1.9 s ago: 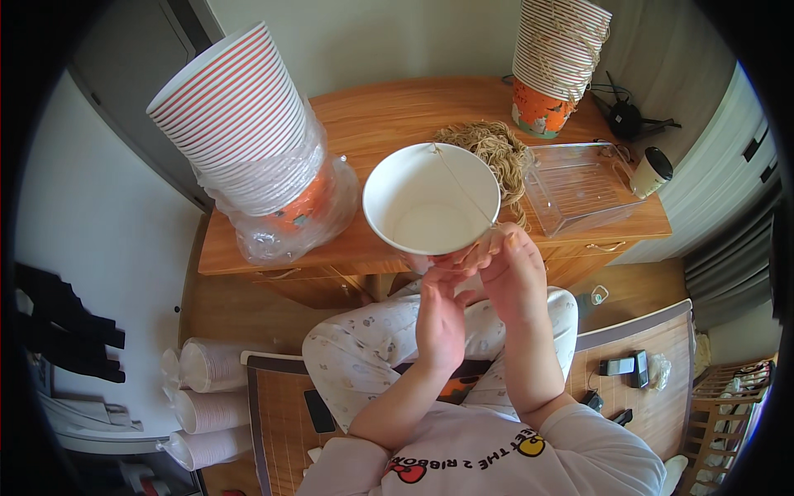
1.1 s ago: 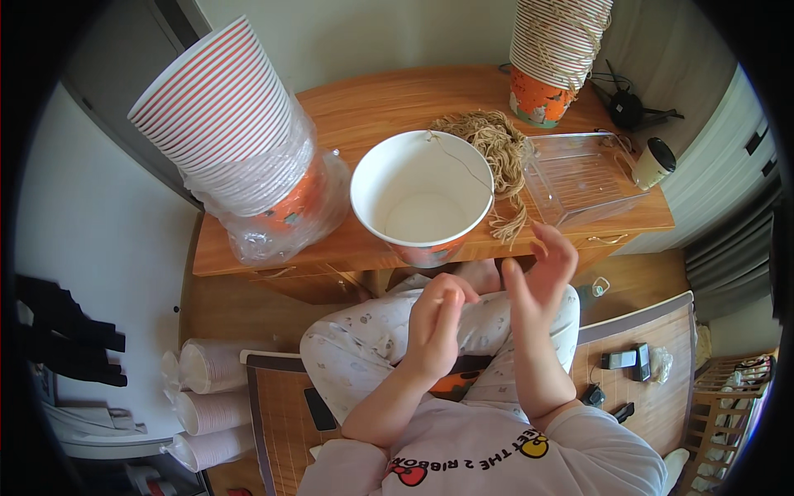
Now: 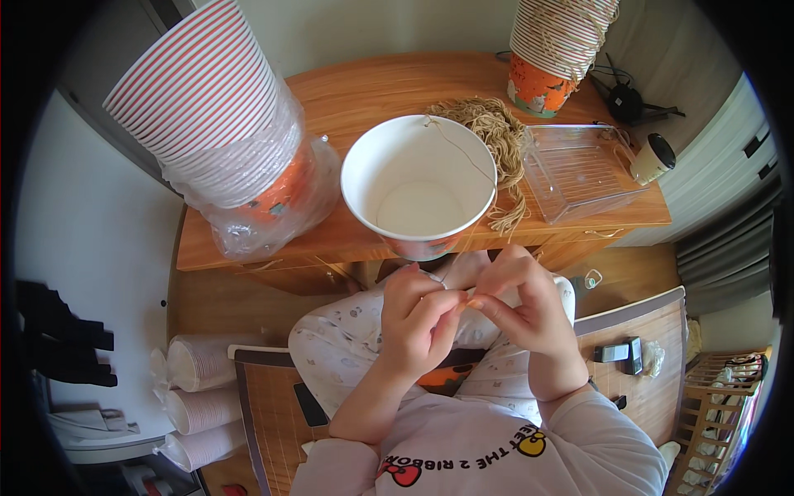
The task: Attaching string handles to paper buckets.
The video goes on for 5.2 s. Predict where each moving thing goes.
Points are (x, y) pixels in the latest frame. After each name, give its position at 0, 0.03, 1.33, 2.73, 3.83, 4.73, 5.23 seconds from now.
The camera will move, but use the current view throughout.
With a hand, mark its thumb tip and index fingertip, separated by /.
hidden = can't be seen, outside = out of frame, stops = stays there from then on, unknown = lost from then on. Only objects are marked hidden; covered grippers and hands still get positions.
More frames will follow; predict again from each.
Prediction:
orange paper bucket with white inside: (419, 185) (419, 185) (419, 185) (419, 185) (410, 171) (412, 177) (412, 179)
piece of jute string: (493, 205) (491, 205) (495, 195) (487, 180) (471, 205) (482, 196) (487, 183)
left hand: (459, 299)/(459, 297) (457, 299)/(458, 298) (409, 269)/(399, 269) (366, 261)/(404, 254) (400, 249)/(402, 243) (410, 254)/(402, 248) (407, 258)/(400, 253)
right hand: (473, 299)/(502, 279) (471, 299)/(495, 282) (479, 287)/(475, 278) (433, 290)/(396, 268) (433, 264)/(436, 243) (438, 277)/(439, 271) (431, 271)/(432, 249)

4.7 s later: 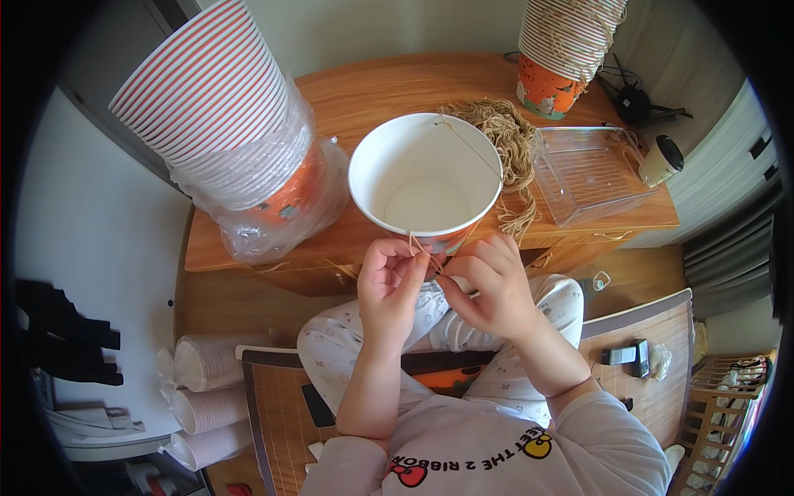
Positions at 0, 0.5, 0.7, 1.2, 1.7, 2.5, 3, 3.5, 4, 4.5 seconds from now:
piece of jute string: (495, 198) (500, 186) (502, 184) (503, 186) (495, 192) (460, 177) (461, 183) (450, 189) stops
left hand: (422, 256)/(414, 251) (419, 261)/(412, 256) (422, 267)/(419, 253) (435, 274)/(433, 252) (430, 277)/(423, 263) (418, 273)/(408, 268) (411, 261)/(405, 252) (407, 281)/(405, 266) (410, 272)/(406, 257) (410, 272)/(402, 259)
right hand: (450, 280)/(451, 274) (444, 274)/(445, 252) (446, 272)/(444, 260) (446, 272)/(446, 259) (439, 287)/(437, 268) (430, 272)/(421, 260) (430, 269)/(419, 257) (425, 266)/(421, 258) (425, 264)/(433, 253) (422, 256)/(450, 256)

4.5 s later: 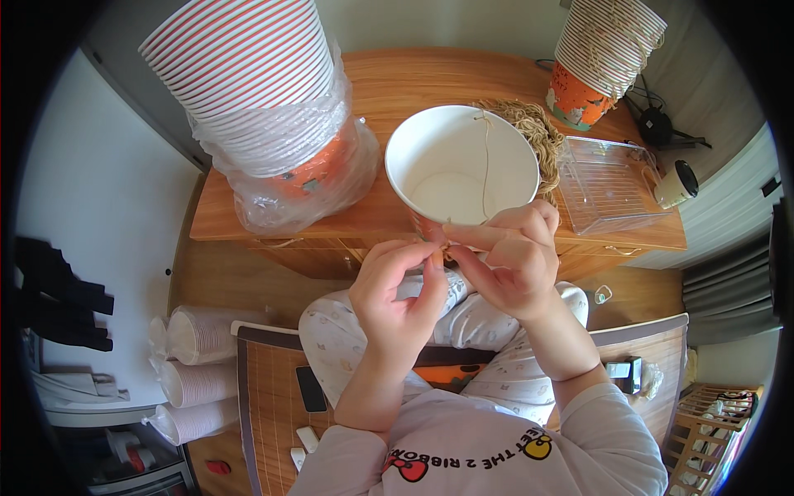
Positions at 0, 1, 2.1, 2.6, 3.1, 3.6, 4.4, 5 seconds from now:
piece of jute string: (484, 186) (485, 189) (484, 191) (484, 191) (484, 195) (486, 201) (483, 203) (483, 211)
left hand: (435, 260)/(430, 246) (440, 257)/(437, 253) (443, 256)/(434, 252) (445, 256)/(437, 253) (444, 259)/(438, 256) (440, 244)/(451, 241) (437, 241)/(445, 239) (448, 260)/(450, 253)
right hand: (451, 246)/(484, 248) (460, 251)/(473, 246) (461, 255)/(468, 239) (462, 250)/(479, 245) (470, 252)/(498, 255) (463, 260)/(488, 251) (467, 271)/(473, 266) (469, 275)/(476, 272)

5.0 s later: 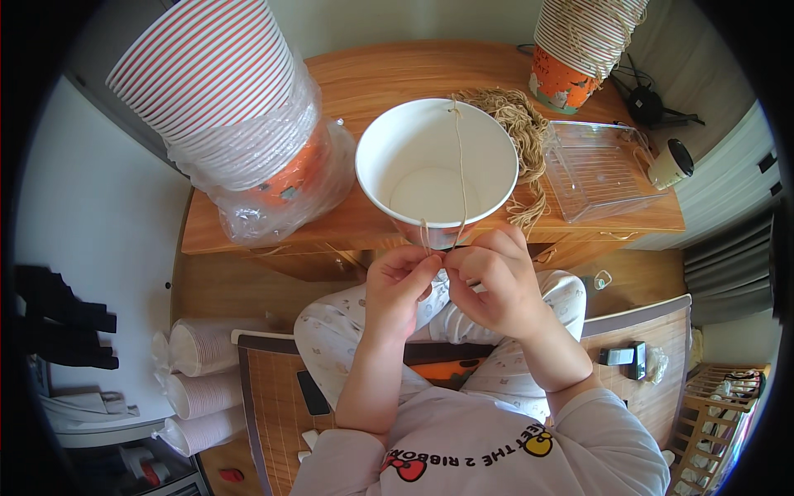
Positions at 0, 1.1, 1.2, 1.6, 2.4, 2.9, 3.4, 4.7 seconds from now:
orange paper bucket with white inside: (437, 169) (438, 162) (441, 162) (471, 173) hidden outside outside hidden
piece of jute string: (464, 205) (475, 206) (484, 203) (522, 171) hidden hidden hidden hidden
left hand: (432, 258)/(434, 250) (421, 232)/(426, 237) (420, 228)/(425, 234) (418, 256)/(420, 254) (333, 261)/(345, 268) (304, 264)/(331, 274) unknown
right hand: (454, 273)/(458, 269) (482, 284)/(487, 279) (492, 279)/(497, 274) (514, 235)/(533, 205) unknown

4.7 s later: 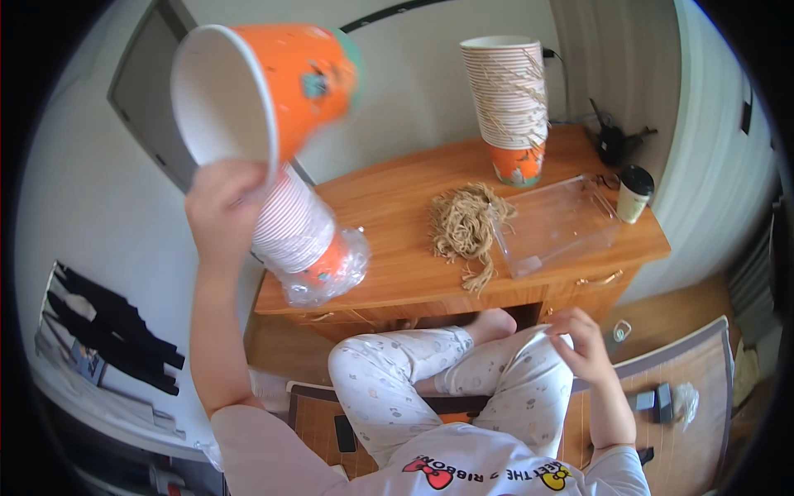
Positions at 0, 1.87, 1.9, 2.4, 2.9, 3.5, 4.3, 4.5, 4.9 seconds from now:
orange paper bucket with white inside: (263, 99) (386, 255) stops
piece of jute string: hidden hidden hidden (424, 372) (415, 339) (390, 306) (393, 294) (394, 291) (392, 297)
left hand: (270, 178)/(261, 171) (466, 403)/(492, 363) (457, 391)/(489, 356) (421, 345)/(427, 344) (416, 345)/(414, 338) (385, 313)/(382, 310) (388, 301)/(384, 303) (392, 300)/(389, 300) (395, 301)/(390, 301)
right hand: (555, 338)/(552, 334) (464, 389)/(474, 384) (454, 374)/(463, 369) (429, 341)/(437, 317) (417, 339)/(402, 321) (396, 314)/(400, 281) (409, 304)/(395, 272) (386, 301)/(379, 265) (389, 303)/(378, 283)

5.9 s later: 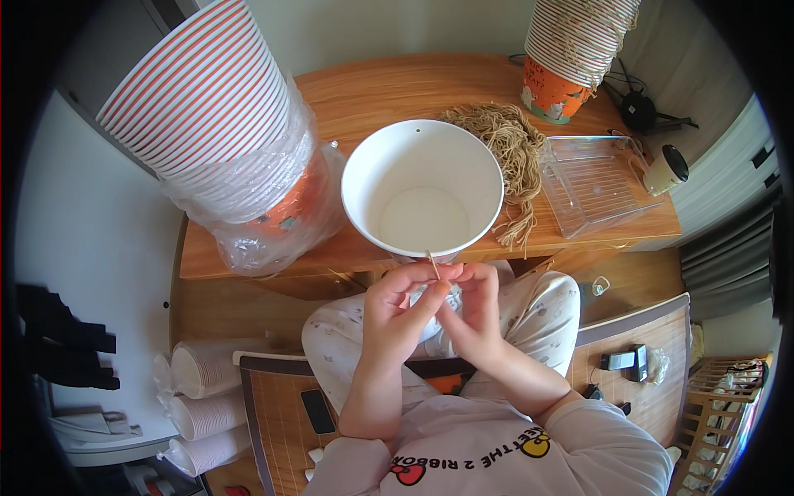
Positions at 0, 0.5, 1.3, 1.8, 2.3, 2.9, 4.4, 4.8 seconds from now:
piece of jute string: (435, 269) (450, 289) (430, 273) stops
left hand: (443, 288)/(444, 268) (438, 283)/(436, 269) (420, 277)/(415, 267) (412, 293)/(421, 269) (429, 295)/(428, 277) (414, 296)/(406, 281) (417, 291)/(409, 284) (418, 297)/(411, 289)
right hand: (432, 301)/(455, 277) (464, 320)/(478, 308) (452, 303)/(466, 271) (436, 301)/(443, 283) (439, 307)/(442, 285) (440, 295)/(422, 275) (434, 300)/(437, 284) (434, 300)/(433, 281)

